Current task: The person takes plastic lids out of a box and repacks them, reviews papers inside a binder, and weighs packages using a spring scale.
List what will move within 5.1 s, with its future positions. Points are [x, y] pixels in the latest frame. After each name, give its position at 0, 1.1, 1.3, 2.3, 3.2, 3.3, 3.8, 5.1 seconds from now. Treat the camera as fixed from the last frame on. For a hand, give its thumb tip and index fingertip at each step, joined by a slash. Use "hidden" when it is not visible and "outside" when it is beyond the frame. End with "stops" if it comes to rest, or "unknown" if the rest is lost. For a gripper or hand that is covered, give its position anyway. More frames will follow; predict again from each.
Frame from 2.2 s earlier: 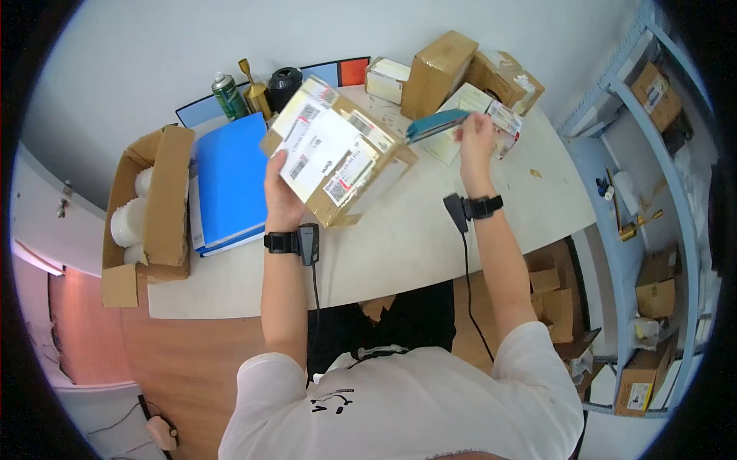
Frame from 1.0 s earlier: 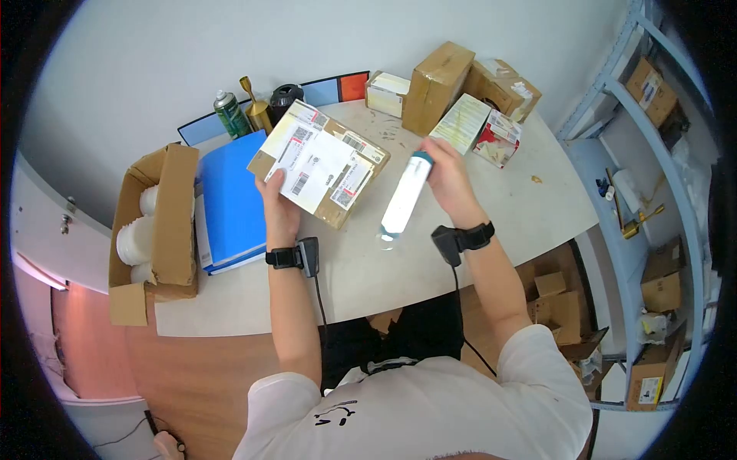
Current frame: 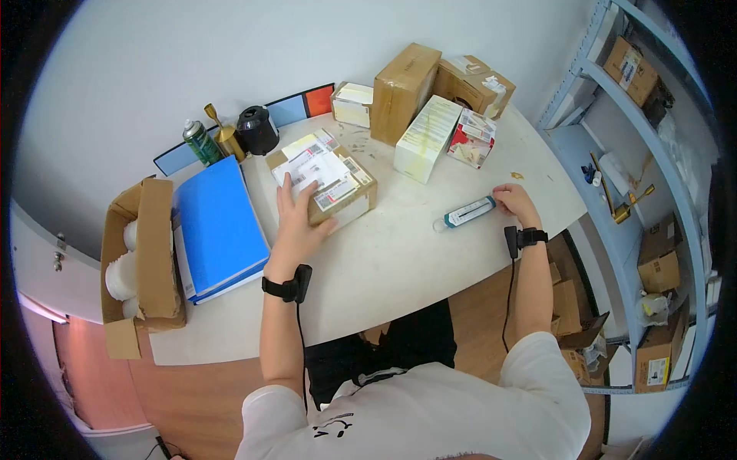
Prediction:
brown cardboard parcel with white shipping labels: [324, 179] [315, 154] stops
teal spring scale: [470, 212] [471, 211] [471, 211] [460, 207] [394, 300] [393, 300] [399, 281] [393, 288]
tall white and pale yellow carton: [427, 138] [429, 157] [404, 195] [307, 278] [309, 286] [308, 285] [313, 279] [309, 275]
left hand: [330, 223]/[312, 182] [368, 250]/[361, 227] [364, 239]/[364, 225] [274, 277]/[303, 259] [256, 279]/[293, 255] [259, 277]/[294, 255] [267, 271]/[296, 250] [264, 267]/[294, 248]
right hand: [495, 194]/[493, 194] [422, 158]/[448, 144] [428, 226]/[435, 205] [447, 202]/[461, 188] [389, 273]/[386, 277] [395, 270]/[392, 276] [390, 284]/[390, 280] [385, 285]/[388, 280]

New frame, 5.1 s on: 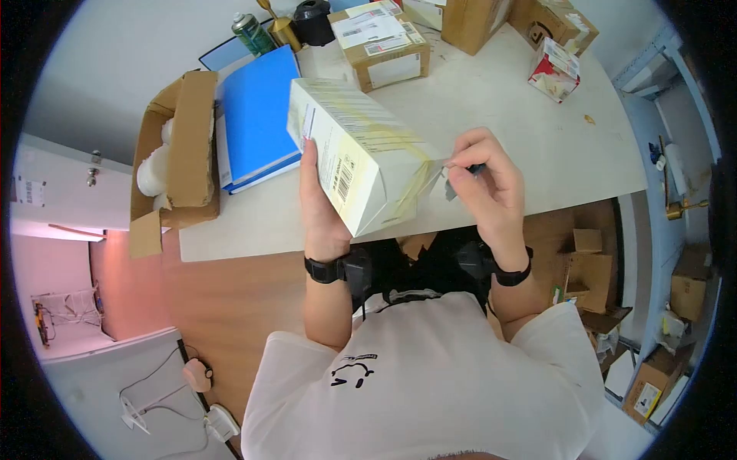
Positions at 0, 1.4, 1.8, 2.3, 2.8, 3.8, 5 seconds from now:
teal spring scale: [461, 179] [445, 212] [461, 196] [471, 187] [487, 162] [504, 147] [504, 136]
tall white and pale yellow carton: [360, 155] [298, 157] [304, 147] [344, 140] [355, 152] [373, 138] [377, 153]
left hand: [309, 143]/[346, 128] [285, 209]/[292, 152] [312, 179]/[308, 150] [390, 178]/[375, 151] [374, 183]/[351, 147] [386, 206]/[353, 151] [381, 219]/[369, 157]
right hand: [450, 176]/[455, 170] [421, 175]/[424, 179] [453, 147]/[453, 152] [455, 143]/[460, 142] [451, 151]/[463, 144] [452, 147]/[466, 138] [457, 142]/[459, 145]

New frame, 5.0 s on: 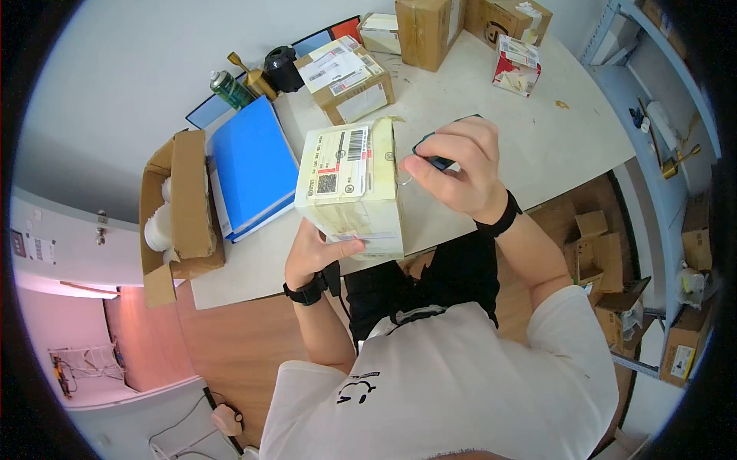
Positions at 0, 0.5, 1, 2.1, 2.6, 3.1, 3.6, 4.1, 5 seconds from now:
teal spring scale: [443, 149] [451, 110] [420, 127] [493, 96] [396, 6] outside outside outside outside
tall white and pale yellow carton: [351, 186] [347, 184] [347, 179] [349, 180] [354, 171] [394, 119] [304, 121] [341, 126] [329, 151]
left hand: [364, 246]/[346, 192] [362, 243]/[345, 191] [360, 230]/[338, 181] [343, 215]/[327, 170] [340, 204]/[331, 161] [308, 171]/[325, 148] [296, 167]/[312, 147] [286, 165]/[298, 147] [289, 166]/[302, 148]
right hand: [410, 164]/[406, 167] [404, 137]/[405, 148] [417, 122]/[404, 113] [564, 93]/[540, 57] outside unknown

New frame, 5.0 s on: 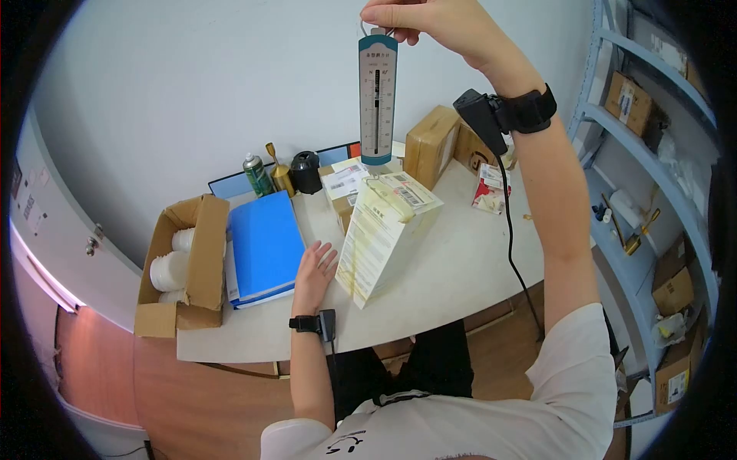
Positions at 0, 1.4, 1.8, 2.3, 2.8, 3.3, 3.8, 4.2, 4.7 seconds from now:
teal spring scale: [378, 99] [384, 102] [377, 119] [386, 170] [411, 236] [435, 261] [421, 274] [428, 274] [428, 272]
tall white and pale yellow carton: [386, 233] [394, 225] [388, 228] [332, 214] [336, 252] [348, 197] [358, 173] stops
small red and white box: [492, 190] [492, 190] [492, 190] [492, 190] [492, 190] [492, 190] [492, 190] [492, 190] [483, 171]
left hand: [311, 252]/[320, 242] [356, 294]/[340, 236] [381, 276]/[338, 214] [341, 252]/[289, 206] [340, 275]/[329, 232] [345, 227]/[326, 173] [342, 146]/[350, 153] [339, 154]/[336, 157] [378, 244]/[376, 232]
right hand: [370, 14]/[368, 21] [374, 23]/[373, 29] [378, 37]/[375, 44] [437, 156]/[428, 151] [391, 235]/[393, 230] [443, 219]/[437, 224] [429, 241]/[430, 249] [430, 241]/[433, 244] [483, 183]/[491, 158]

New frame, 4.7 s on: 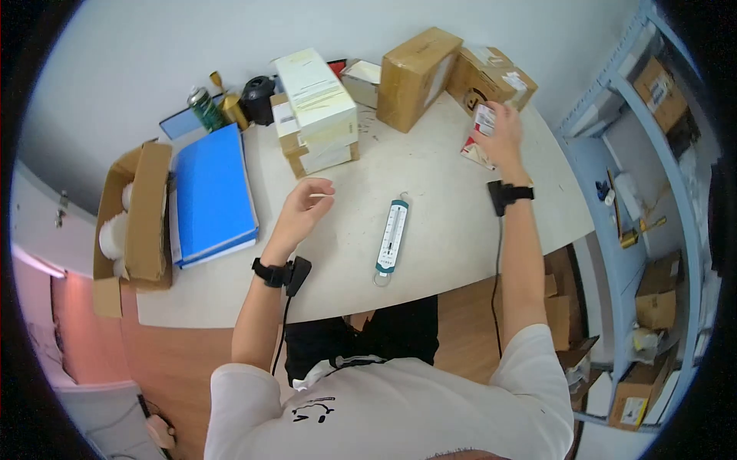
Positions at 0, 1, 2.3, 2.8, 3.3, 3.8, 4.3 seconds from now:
teal spring scale: [393, 237] [393, 237] [365, 227] [392, 241] [400, 217] [386, 201] [373, 181]
small red and white box: [484, 136] [336, 197] [334, 187] [330, 183] [334, 190] stops
left hand: [329, 199]/[328, 183] [318, 229]/[299, 172] [311, 224]/[289, 169] [324, 224]/[285, 171] [333, 211]/[292, 182] [329, 205]/[283, 186] [320, 199]/[288, 187]
right hand: [479, 131]/[494, 103] [412, 182]/[430, 181] [344, 214]/[354, 214] [334, 219]/[334, 218] [346, 202]/[342, 196] [333, 198]/[327, 188] [327, 195]/[324, 187]

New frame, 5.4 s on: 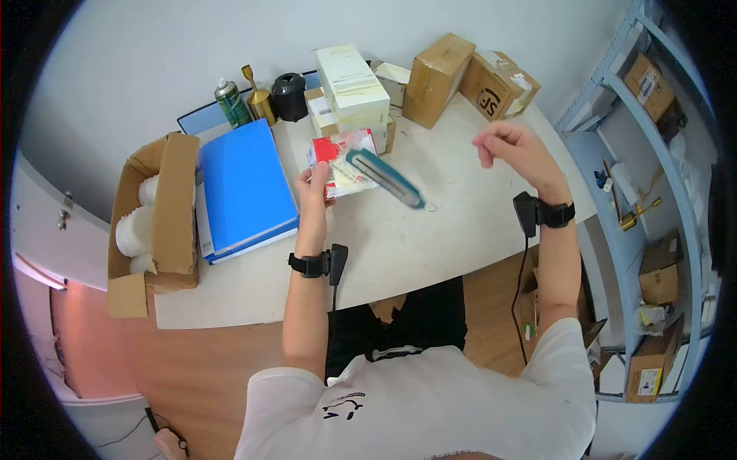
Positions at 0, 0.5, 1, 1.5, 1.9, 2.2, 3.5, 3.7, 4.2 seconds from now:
teal spring scale: [386, 178] [391, 183] [432, 160] [424, 95] [405, 73] [403, 56] [412, 23] [413, 19] [407, 85]
small red and white box: [343, 163] [346, 164] [360, 169] [399, 197] [396, 181] [393, 174] [401, 152] [403, 148] [385, 176]
left hand: [323, 165]/[316, 171] [325, 165]/[325, 169] [338, 168]/[322, 169] [359, 193]/[370, 168] [330, 175]/[367, 163] [316, 163]/[355, 151] [333, 171]/[351, 164] [332, 170]/[349, 163] [328, 177]/[359, 163]
right hand: [482, 147]/[471, 144] [411, 222]/[411, 197] [494, 156]/[485, 172] [448, 21]/[443, 25] outside outside unknown

